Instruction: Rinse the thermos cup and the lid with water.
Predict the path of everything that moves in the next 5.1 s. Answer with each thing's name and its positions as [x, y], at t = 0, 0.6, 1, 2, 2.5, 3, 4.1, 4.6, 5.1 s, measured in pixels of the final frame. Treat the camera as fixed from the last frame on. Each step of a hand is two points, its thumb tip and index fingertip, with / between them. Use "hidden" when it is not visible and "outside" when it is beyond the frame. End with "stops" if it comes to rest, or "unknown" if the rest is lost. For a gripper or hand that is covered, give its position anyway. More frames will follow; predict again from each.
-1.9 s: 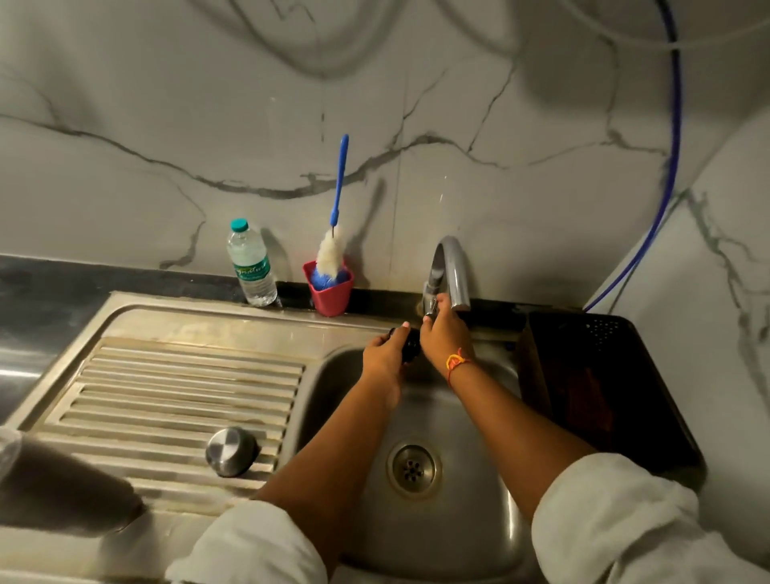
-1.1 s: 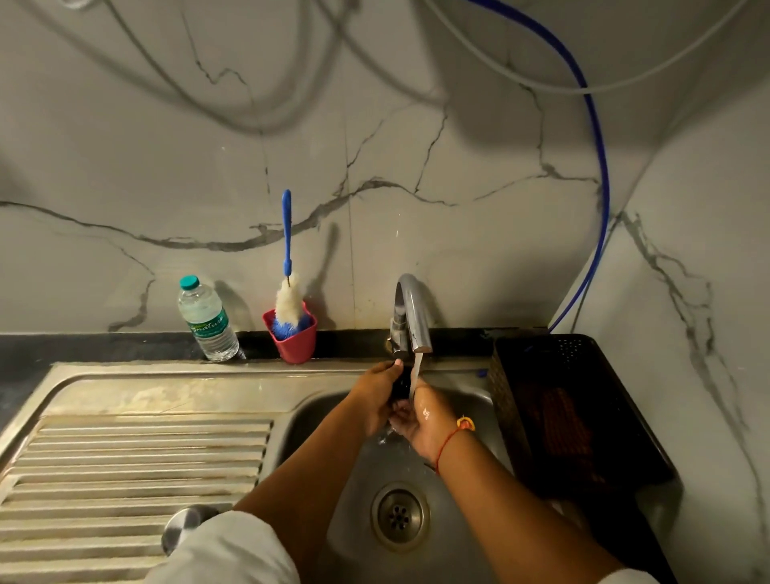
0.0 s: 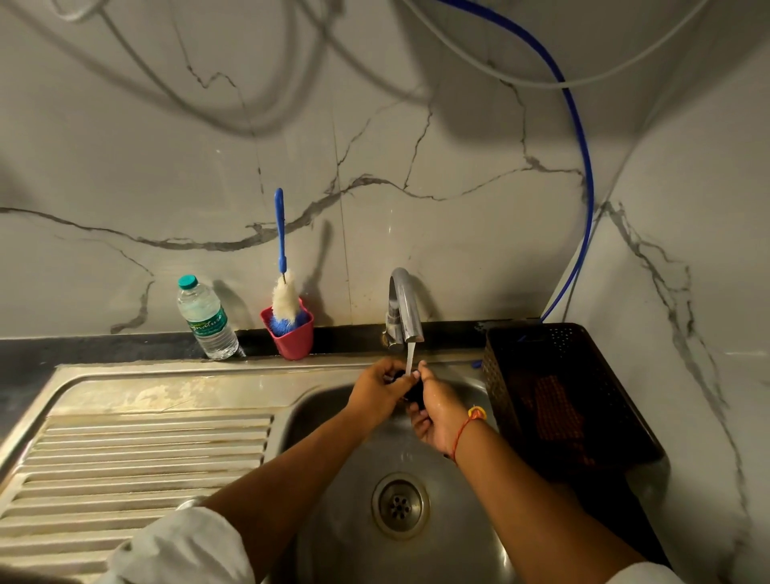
black thermos lid: [411, 389] [409, 381] [412, 383] [411, 374] [418, 382] [417, 391] [236, 577] outside outside
left hand: [414, 375]/[413, 374] [393, 382]/[399, 378] [394, 389]/[404, 385] [390, 351]/[391, 340] [389, 363]/[391, 336] [395, 368]/[400, 338] [177, 582]/[175, 512] outside/[61, 569] outside/[17, 560]
right hand: [424, 364]/[400, 393] [395, 381]/[400, 360] [390, 383]/[400, 364] [383, 390]/[400, 358] [405, 366]/[409, 368] [400, 388]/[413, 379] [238, 583]/[240, 525] outside/[188, 577] outside/[188, 569]

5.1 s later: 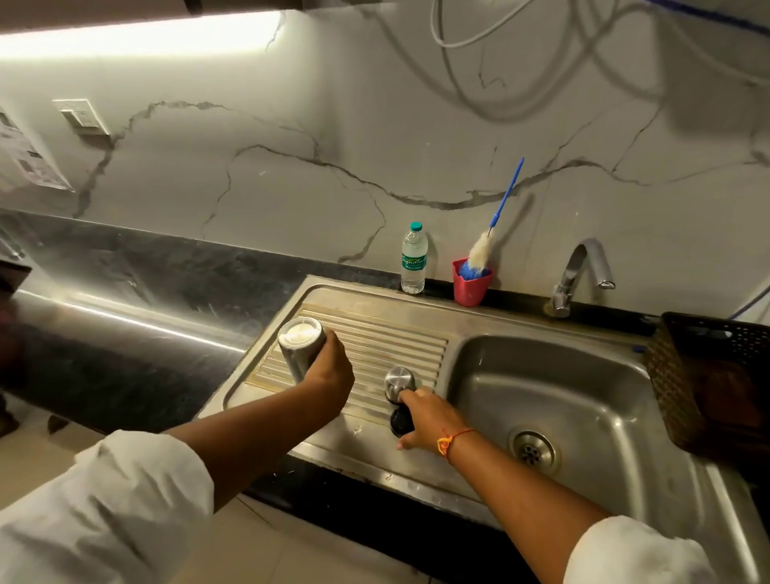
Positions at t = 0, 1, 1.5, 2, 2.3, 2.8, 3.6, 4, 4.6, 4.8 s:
stainless steel thermos flask: [306, 353] [549, 377] [578, 369] [556, 352] [548, 352] [556, 353] [558, 369] [554, 372] [544, 354] [538, 353]
chrome tap handle: [558, 306] [558, 306] [558, 306] [566, 308] [565, 308] [573, 296] stops
left hand: [321, 380]/[328, 352] [590, 368]/[548, 359] [606, 347]/[572, 352] [575, 334]/[545, 335] [569, 336]/[537, 333] [576, 339]/[545, 333] [586, 363]/[561, 345] [585, 378]/[553, 346] [552, 382]/[544, 324] [540, 377]/[542, 323]
right hand: [395, 447]/[401, 403] [578, 348]/[567, 348] [591, 329]/[577, 339] [566, 312]/[569, 296] [559, 311]/[563, 296] [570, 318]/[559, 325] [574, 312]/[559, 325] [573, 302]/[561, 319] [565, 310]/[574, 327] [575, 314]/[566, 324]

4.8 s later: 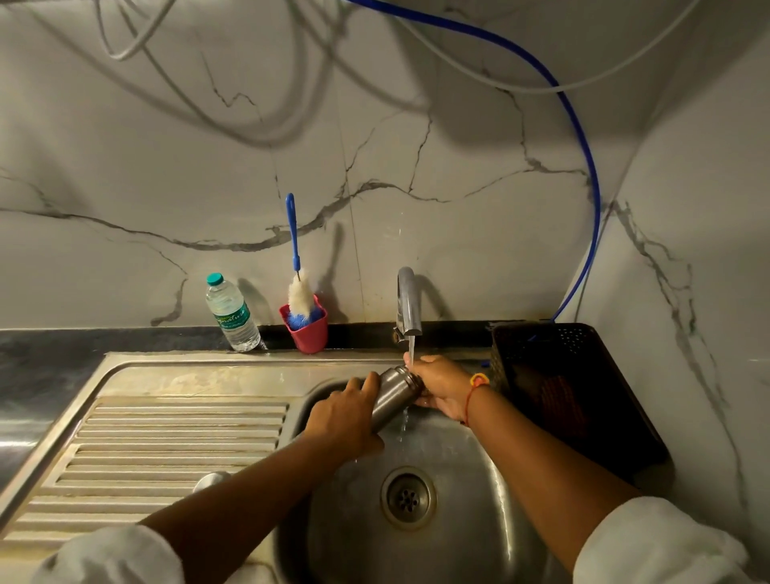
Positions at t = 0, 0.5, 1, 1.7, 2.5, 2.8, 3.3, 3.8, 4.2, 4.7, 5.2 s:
stainless steel thermos flask: [368, 415] [364, 428] [372, 426] [399, 393] [407, 379] [428, 364] [454, 342] [463, 348] [480, 345] [441, 362] [429, 434]
left hand: [378, 441]/[375, 372] [392, 432]/[382, 386] [407, 415]/[398, 389] [409, 418]/[401, 377] [412, 404]/[404, 373] [413, 408]/[402, 356] [414, 344]/[408, 345] [401, 338]/[422, 362] [414, 360]/[422, 348] [395, 383]/[400, 385] [386, 360]/[391, 339]
right hand: [404, 357]/[399, 369] [394, 356]/[402, 363] [397, 354]/[400, 355] [414, 342]/[420, 355] [427, 331]/[420, 343] [439, 322]/[446, 346] [467, 308]/[472, 325] [499, 311]/[479, 331] [529, 313]/[512, 345] [450, 330]/[479, 338] [393, 404]/[414, 378]

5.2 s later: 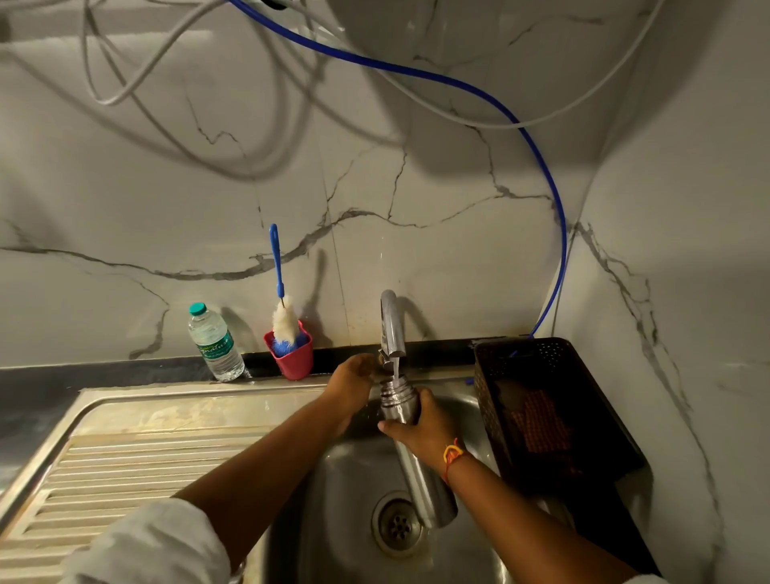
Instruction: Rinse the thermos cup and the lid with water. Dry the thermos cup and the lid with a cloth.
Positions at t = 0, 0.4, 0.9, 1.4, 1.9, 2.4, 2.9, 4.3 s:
stainless steel thermos flask: [417, 455] [414, 440] [407, 418] [399, 423] [376, 493] [358, 481] [381, 443] [359, 478]
left hand: [372, 383]/[376, 362] [379, 370]/[381, 349] [377, 365]/[381, 351] [384, 371]/[389, 353] [363, 431]/[367, 432] [386, 505]/[375, 450] [377, 474]/[368, 405] [356, 483]/[321, 462]
right hand: [380, 427]/[400, 399] [381, 433]/[398, 392] [377, 427]/[401, 380] [379, 439]/[391, 384] [378, 439]/[387, 431] [391, 437]/[371, 465] [406, 430]/[382, 468] [538, 392]/[543, 402]

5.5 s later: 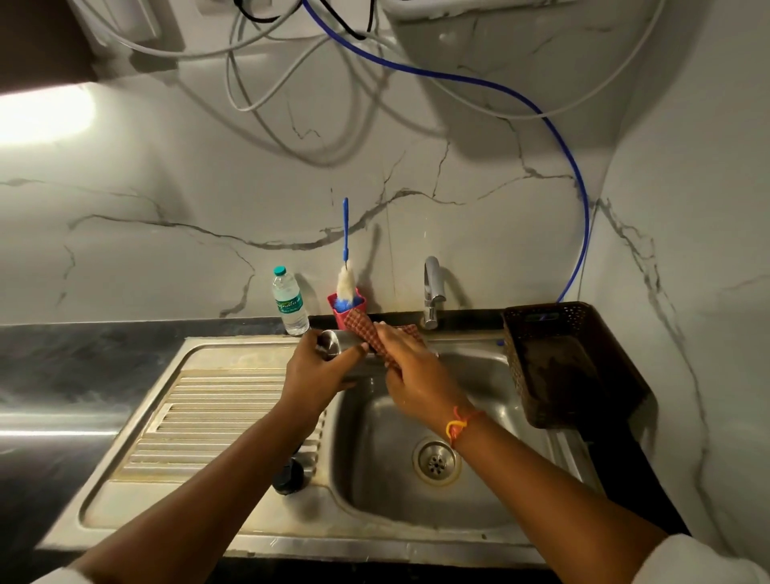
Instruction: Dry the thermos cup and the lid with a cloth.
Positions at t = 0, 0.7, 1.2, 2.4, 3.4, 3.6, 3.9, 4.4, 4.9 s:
stainless steel thermos flask: [361, 349] [359, 341] [337, 317] [325, 294] [318, 287] [319, 283] [329, 280] [330, 286] [343, 295]
red checkered cloth: [373, 334] [369, 379] [370, 343] [377, 339] [397, 317] [396, 323] [408, 312] [403, 318] [401, 337]
left hand: [364, 344]/[335, 333] [341, 346]/[330, 358] [358, 359]/[350, 339] [337, 283]/[355, 296] [365, 290]/[343, 284] [362, 285]/[339, 282] [374, 289]/[347, 281] [373, 296]/[354, 288] [399, 321]/[377, 303]
right hand: [385, 364]/[381, 320] [372, 350]/[375, 345] [362, 322]/[358, 316] [381, 296]/[364, 306] [407, 280]/[387, 279] [408, 288]/[385, 292] [414, 274]/[394, 284] [414, 277]/[398, 273] [421, 286]/[407, 286]

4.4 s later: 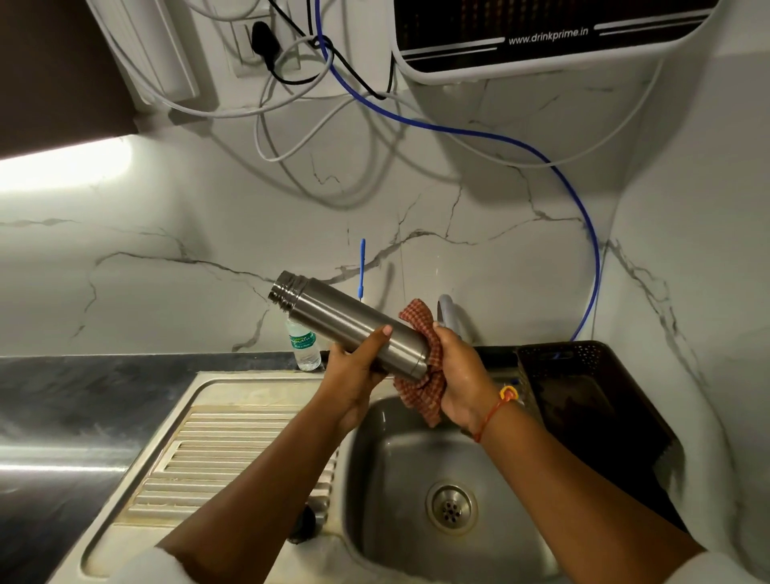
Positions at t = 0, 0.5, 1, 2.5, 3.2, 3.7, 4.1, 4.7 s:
stainless steel thermos flask: [350, 326] [363, 335] [372, 332] [381, 327] [374, 323] [361, 302] [381, 301] [409, 307]
red checkered cloth: [425, 361] [420, 378] [416, 329] [377, 325] [338, 331] [372, 302] [415, 306] [378, 323]
left hand: [393, 338]/[372, 327] [419, 362]/[396, 344] [412, 351]/[386, 337] [393, 373]/[369, 339] [376, 378]/[358, 347] [371, 348]/[350, 327] [376, 353]/[355, 327] [393, 347]/[380, 345]
right hand: [433, 319]/[418, 316] [439, 327]/[424, 327] [422, 325]/[409, 331] [376, 344]/[385, 295] [349, 340]/[336, 315] [372, 320]/[374, 277] [429, 291]/[391, 295] [427, 294]/[387, 302]

